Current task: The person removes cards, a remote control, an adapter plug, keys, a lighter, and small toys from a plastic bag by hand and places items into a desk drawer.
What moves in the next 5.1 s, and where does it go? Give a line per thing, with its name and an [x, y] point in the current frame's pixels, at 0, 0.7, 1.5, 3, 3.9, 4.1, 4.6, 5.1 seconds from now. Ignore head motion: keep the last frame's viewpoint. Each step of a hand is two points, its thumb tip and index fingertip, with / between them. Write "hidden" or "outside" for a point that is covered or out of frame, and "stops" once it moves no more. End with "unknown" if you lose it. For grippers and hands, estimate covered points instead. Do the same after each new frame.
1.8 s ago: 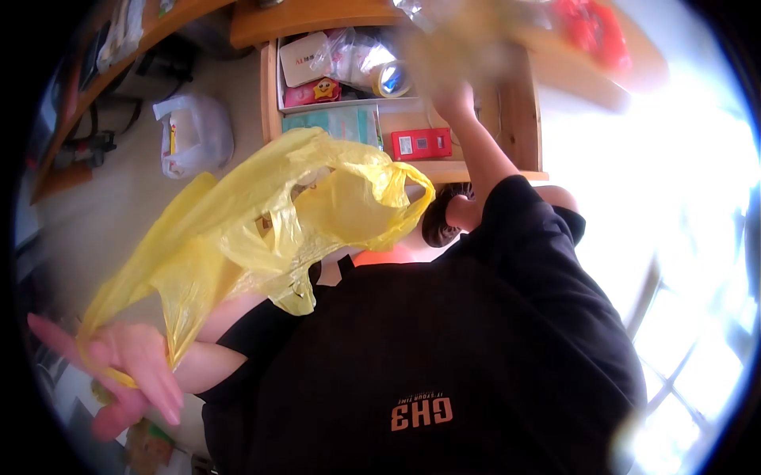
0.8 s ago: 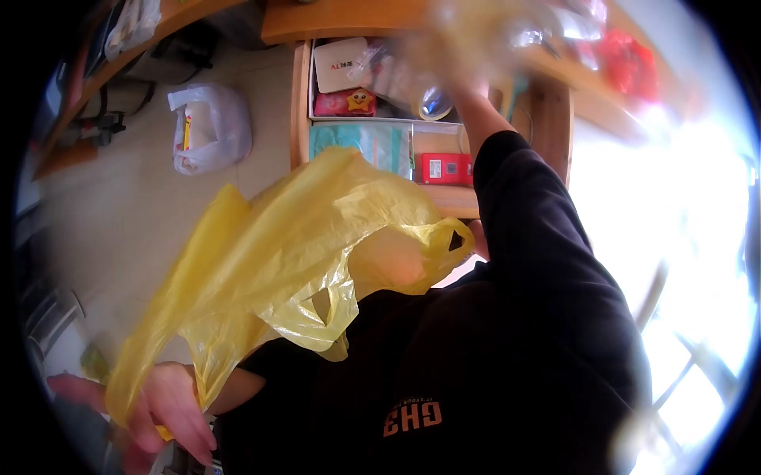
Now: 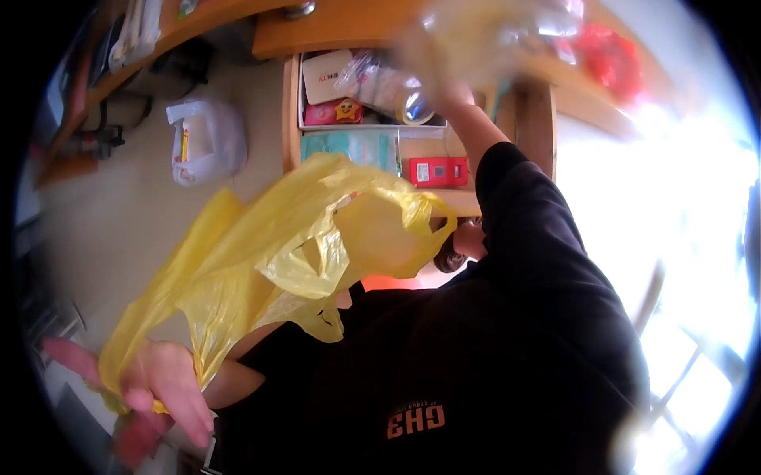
yellow plastic bag: [285, 249] [358, 200] [433, 259] [407, 255] [458, 292] [451, 271] [444, 252] [426, 282]
left hand: [164, 465]/[63, 320] [147, 443]/[52, 220] outside/[125, 172] [318, 375]/[297, 183] [412, 409]/[379, 188] [388, 374]/[368, 181] [390, 352]/[359, 171] [341, 388]/[347, 192]
right hand: [430, 83]/[421, 72] [466, 107]/[454, 85] [531, 193]/[505, 175] [359, 177]/[351, 165] [436, 191]/[436, 172] [419, 187]/[415, 173] [386, 180]/[380, 161] [418, 187]/[411, 169]

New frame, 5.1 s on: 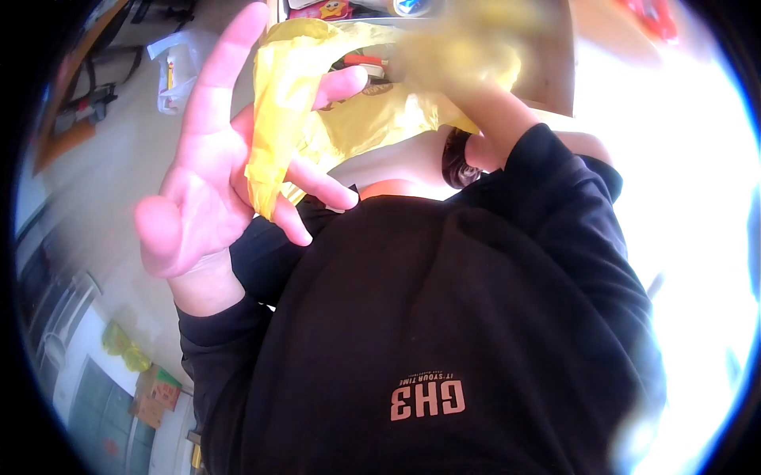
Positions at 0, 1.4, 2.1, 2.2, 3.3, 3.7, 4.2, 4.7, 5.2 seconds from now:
yellow plastic bag: [357, 101] [408, 86] [434, 98] [429, 98] [430, 95] [434, 87] [452, 91] [469, 85] [489, 108]
white adapter plug: hidden [394, 84] [415, 129] [411, 129] [406, 127] [406, 125] [405, 132] [407, 119] [396, 139]
left hand: [100, 219]/[265, 21] [329, 140]/[332, 24] [384, 163]/[394, 80] [379, 162]/[389, 80] [374, 150]/[384, 73] [372, 137]/[374, 83] [363, 126]/[370, 104] [377, 133]/[379, 79] [361, 176]/[382, 58]
right hand: [413, 77]/[404, 60] [421, 98]/[385, 50] [433, 165]/[418, 69] [430, 165]/[419, 70] [426, 165]/[412, 66] [444, 153]/[410, 81] [452, 135]/[403, 97] [417, 158]/[413, 70] [401, 179]/[420, 122]

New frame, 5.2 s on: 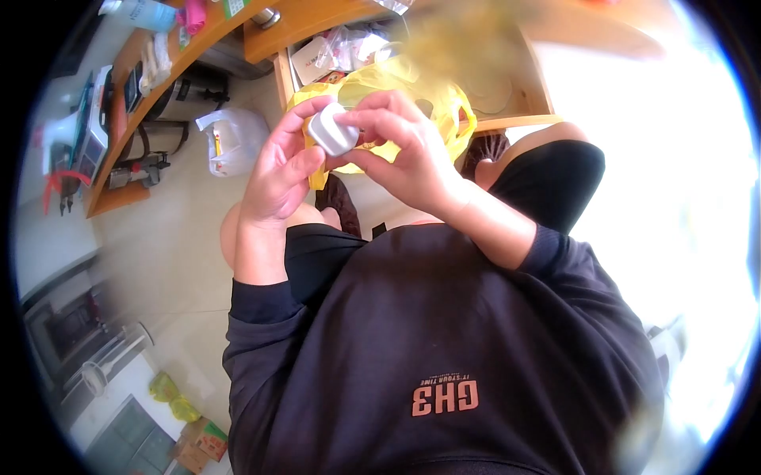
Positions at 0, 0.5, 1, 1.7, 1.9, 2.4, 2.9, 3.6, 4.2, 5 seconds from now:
yellow plastic bag: [386, 101] [376, 104] [380, 104] [385, 98] [381, 100] [363, 118] [386, 101] [325, 114] [296, 123] [281, 120]
white adapter plug: [334, 128] [314, 124] [318, 124] [327, 123] [344, 115] [380, 95] outside hidden hidden hidden
left hand: [316, 145]/[329, 97] [285, 124]/[316, 92] [283, 112]/[320, 103] [301, 111]/[313, 107] [319, 115]/[324, 112] [291, 113]/[310, 102] [286, 118]/[292, 95] [201, 135]/[243, 85] [184, 160]/[232, 101] [191, 150]/[231, 103]
right hand: [353, 157]/[345, 118] [357, 145]/[352, 108] [355, 142]/[342, 113] [346, 143]/[341, 114] [354, 126]/[344, 110] [409, 90]/[372, 96] outside [387, 119]/[369, 114] [349, 125]/[340, 124] [340, 138]/[329, 124]

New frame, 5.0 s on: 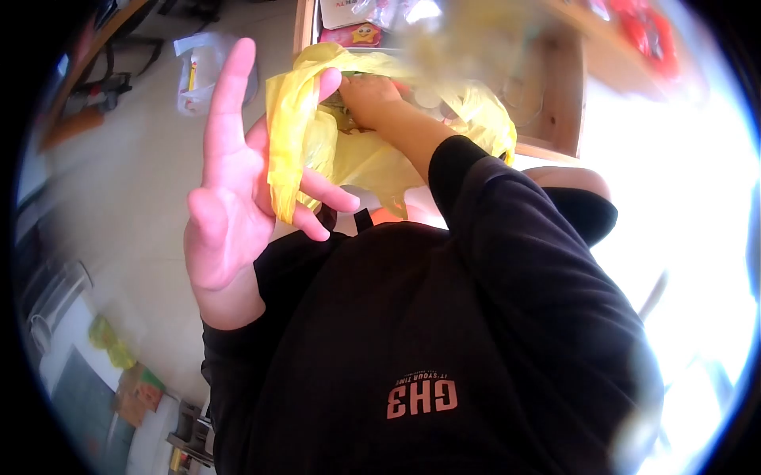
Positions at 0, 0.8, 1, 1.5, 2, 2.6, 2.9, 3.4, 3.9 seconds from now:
yellow plastic bag: [369, 137] [436, 191] [443, 185] [531, 215] [490, 131] [463, 136] [469, 133] [464, 133] [472, 132]
bunch of short black and white cables: hidden [435, 91] [468, 112] [635, 124] [519, 11] [468, 32] [474, 35] [477, 45] [475, 35]
left hand: [165, 202]/[250, 48] [235, 184]/[312, 64] [259, 159]/[334, 75] [539, 59]/outside [508, 17]/[521, 16] [447, 17]/[471, 18] [462, 26]/[477, 22] [470, 22]/[471, 8] [451, 5]/[464, 2]
right hand: [353, 109]/[344, 87] [479, 97]/[462, 85] [490, 104]/[473, 92] unknown

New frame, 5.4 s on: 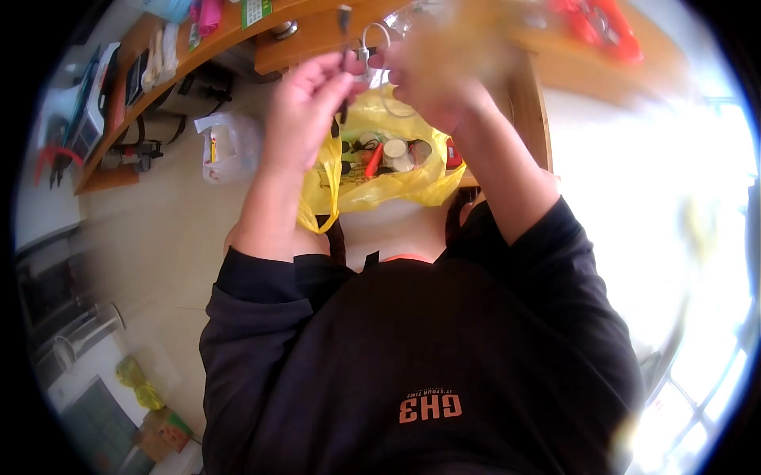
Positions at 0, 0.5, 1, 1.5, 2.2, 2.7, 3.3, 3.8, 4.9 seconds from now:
yellow plastic bag: [378, 160] [403, 162] [403, 146] [393, 147] [382, 155] [374, 158] [318, 170] [292, 174] [322, 173]
bunch of short black and white cables: [363, 65] [415, 64] hidden hidden hidden hidden hidden hidden hidden
left hand: [344, 75]/[351, 57] [398, 110]/[404, 91] [356, 143]/[353, 98] [346, 187]/[320, 100] [325, 196]/[345, 150] [313, 190]/[330, 167] [200, 176]/[257, 113] [192, 174]/[252, 111] [195, 166]/[256, 94]
right hand: [394, 52]/[388, 52] [407, 83]/[409, 77] [608, 6]/[607, 7] [484, 44]/[476, 40] [403, 167]/[388, 165] [423, 168]/[417, 163] [371, 150]/[368, 143] [364, 143]/[363, 149] [387, 169]/[371, 169]

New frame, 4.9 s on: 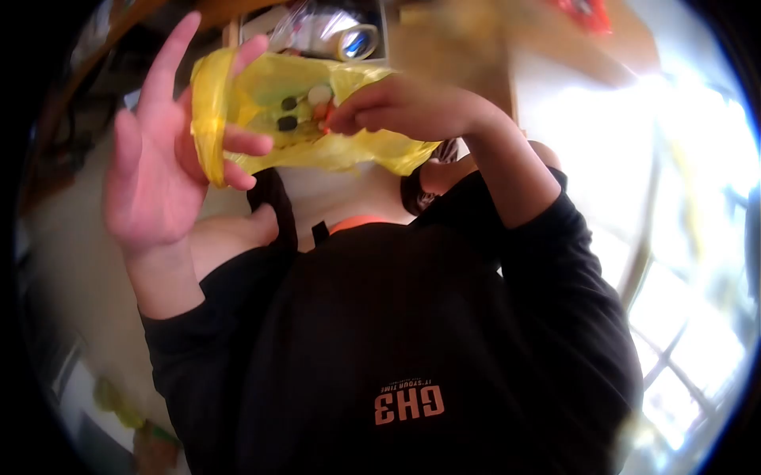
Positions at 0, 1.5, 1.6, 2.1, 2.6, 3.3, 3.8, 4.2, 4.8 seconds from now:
yellow plastic bag: [303, 116] [272, 114] [287, 106] [357, 98] [371, 93] [373, 100] [370, 95] stops
black-headed key: [288, 103] [281, 95] [281, 93] [385, 44] [385, 36] [378, 39] [367, 41] stops
blue-headed key: [285, 123] [287, 97] [288, 92] [383, 43] [387, 32] [383, 37] [407, 24] [408, 10] [402, 10]
left hand: [114, 111]/[208, 23] [154, 85]/[216, 35] [196, 79]/[225, 37] [363, 90]/[349, 56] [344, 56]/[342, 46] [343, 71]/[347, 46] [325, 55]/[324, 42] [325, 54]/[326, 42] [323, 49]/[323, 36]
right hand: [363, 119]/[341, 120] [281, 114]/[283, 96] [291, 113]/[287, 95] [391, 61]/[365, 40] [426, 45]/[382, 12] [418, 28]/[390, 19] [433, 23]/[406, 10] [440, 19]/[417, 18] [435, 21]/[422, 26]

